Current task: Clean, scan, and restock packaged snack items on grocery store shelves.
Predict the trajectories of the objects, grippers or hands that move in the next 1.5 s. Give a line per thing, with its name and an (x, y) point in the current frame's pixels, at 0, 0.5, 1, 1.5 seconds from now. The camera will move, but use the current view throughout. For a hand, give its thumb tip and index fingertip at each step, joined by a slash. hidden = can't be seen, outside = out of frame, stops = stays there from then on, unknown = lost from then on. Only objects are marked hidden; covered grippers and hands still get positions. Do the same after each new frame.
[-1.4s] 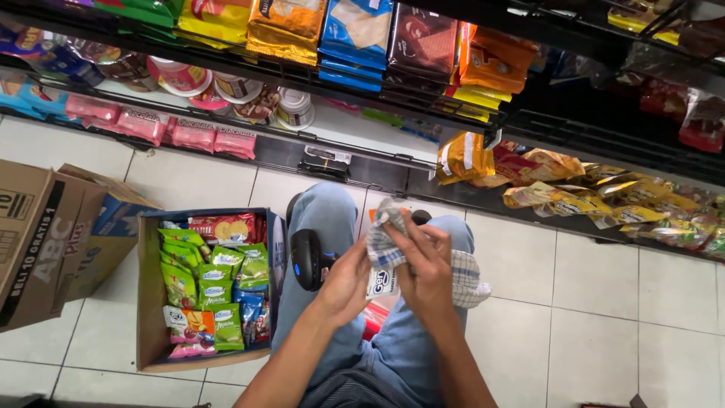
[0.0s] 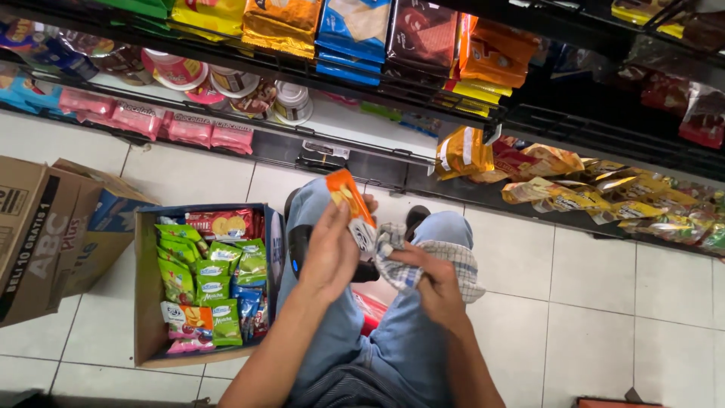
orange and white snack packet: (352, 211) (321, 199) (288, 211) (287, 197)
black handheld barcode scanner: (301, 253) (301, 253) (337, 252) (370, 255)
left hand: (343, 205)/(361, 193) (308, 205)/(310, 174) (258, 188)/(304, 171) (273, 195)/(280, 174)
right hand: (418, 276)/(394, 255) (352, 268)/(359, 230) (336, 277)/(345, 241) (366, 268)/(357, 269)

